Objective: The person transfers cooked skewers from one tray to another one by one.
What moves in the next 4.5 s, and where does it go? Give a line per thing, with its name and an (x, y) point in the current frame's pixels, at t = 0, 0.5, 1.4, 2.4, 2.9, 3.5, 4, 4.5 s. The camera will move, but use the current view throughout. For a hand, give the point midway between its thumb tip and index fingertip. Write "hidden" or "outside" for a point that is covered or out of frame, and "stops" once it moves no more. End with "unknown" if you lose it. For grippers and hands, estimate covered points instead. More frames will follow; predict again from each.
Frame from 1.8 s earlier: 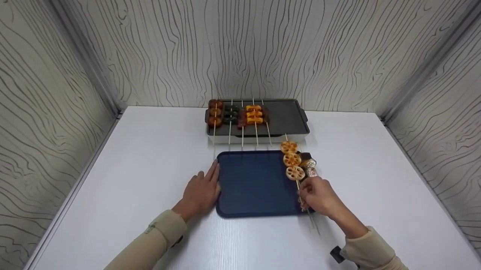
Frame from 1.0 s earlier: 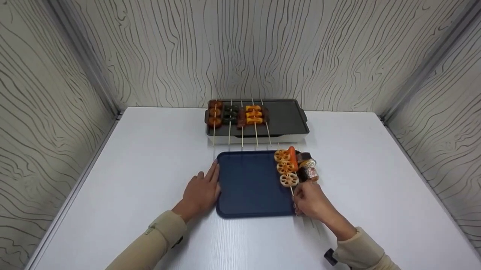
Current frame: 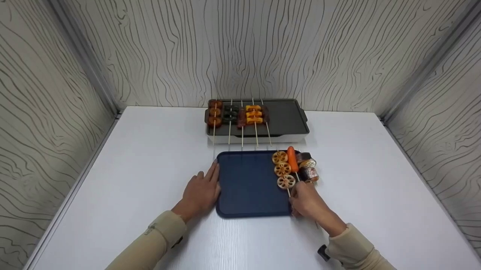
right hand: (295, 206) (295, 206) (296, 207) (297, 210) (297, 210) (312, 177) (302, 141) (280, 139)

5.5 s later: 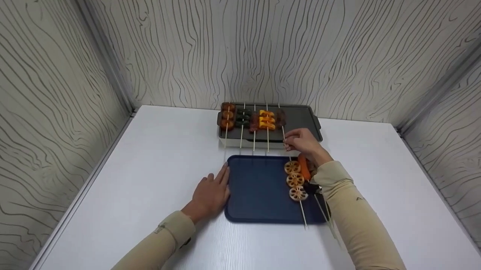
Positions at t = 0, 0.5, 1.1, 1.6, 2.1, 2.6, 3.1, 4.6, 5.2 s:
brown meat skewer: (281, 119) (287, 113) (294, 122) (299, 137) (298, 157) (291, 177) (286, 178) stops
right hand: (290, 144) (294, 148) (302, 162) (306, 180) (308, 203) (300, 219) (297, 217) (333, 197) (330, 208)

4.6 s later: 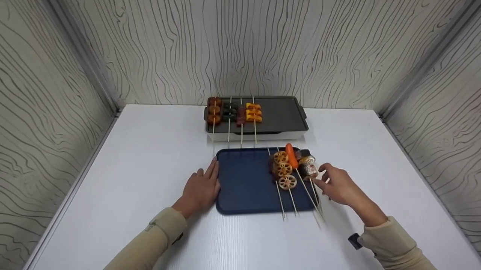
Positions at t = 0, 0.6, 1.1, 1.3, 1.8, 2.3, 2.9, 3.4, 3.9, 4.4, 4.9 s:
yellow rolls skewer: (253, 113) (253, 113) (253, 113) (253, 113) (253, 113) (253, 113) (254, 112) (254, 109) (260, 105) (259, 119) (263, 148)
left hand: (224, 178) (225, 178) (225, 177) (230, 168) (256, 134) (261, 131) (261, 132) (261, 134) (264, 136) (270, 151) (272, 181)
right hand: (320, 183) (319, 194) stops

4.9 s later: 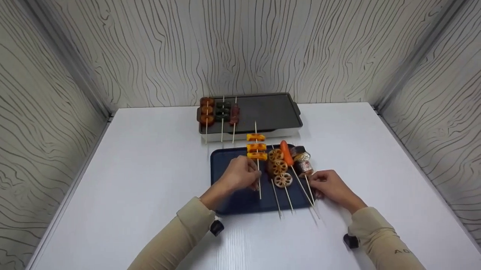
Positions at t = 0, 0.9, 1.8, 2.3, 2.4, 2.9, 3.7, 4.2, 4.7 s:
yellow rolls skewer: (256, 148) (257, 165) stops
left hand: (266, 180) (266, 198) (264, 196) (243, 170) (241, 161) (242, 134) (237, 137) (236, 133) (239, 138)

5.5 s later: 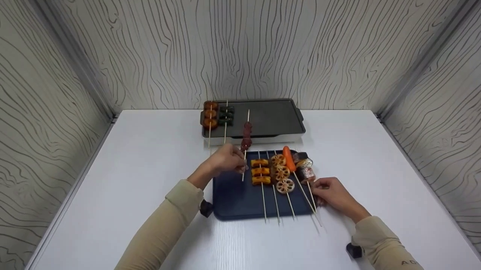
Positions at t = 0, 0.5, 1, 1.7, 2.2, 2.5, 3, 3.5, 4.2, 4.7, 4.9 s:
red meat skewer: (247, 136) (250, 153) (250, 170) (247, 174) stops
left hand: (252, 170) (255, 187) (257, 205) (258, 210) (257, 208) (257, 209) (252, 203) (249, 197) (234, 140) (235, 126) (234, 137)

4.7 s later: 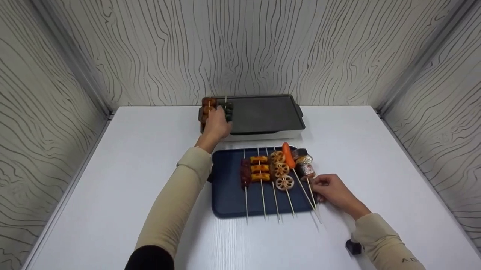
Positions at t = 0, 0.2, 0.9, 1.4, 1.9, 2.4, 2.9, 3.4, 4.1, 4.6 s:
green pepper skewer: (227, 112) (227, 112) (224, 111) (231, 110) (236, 103) (236, 108) (235, 127) (230, 148) (228, 166) (234, 173)
left hand: (234, 123) (232, 134) (232, 137) (234, 133) (239, 131) (242, 135) (240, 156) (236, 178) (234, 194) (239, 201)

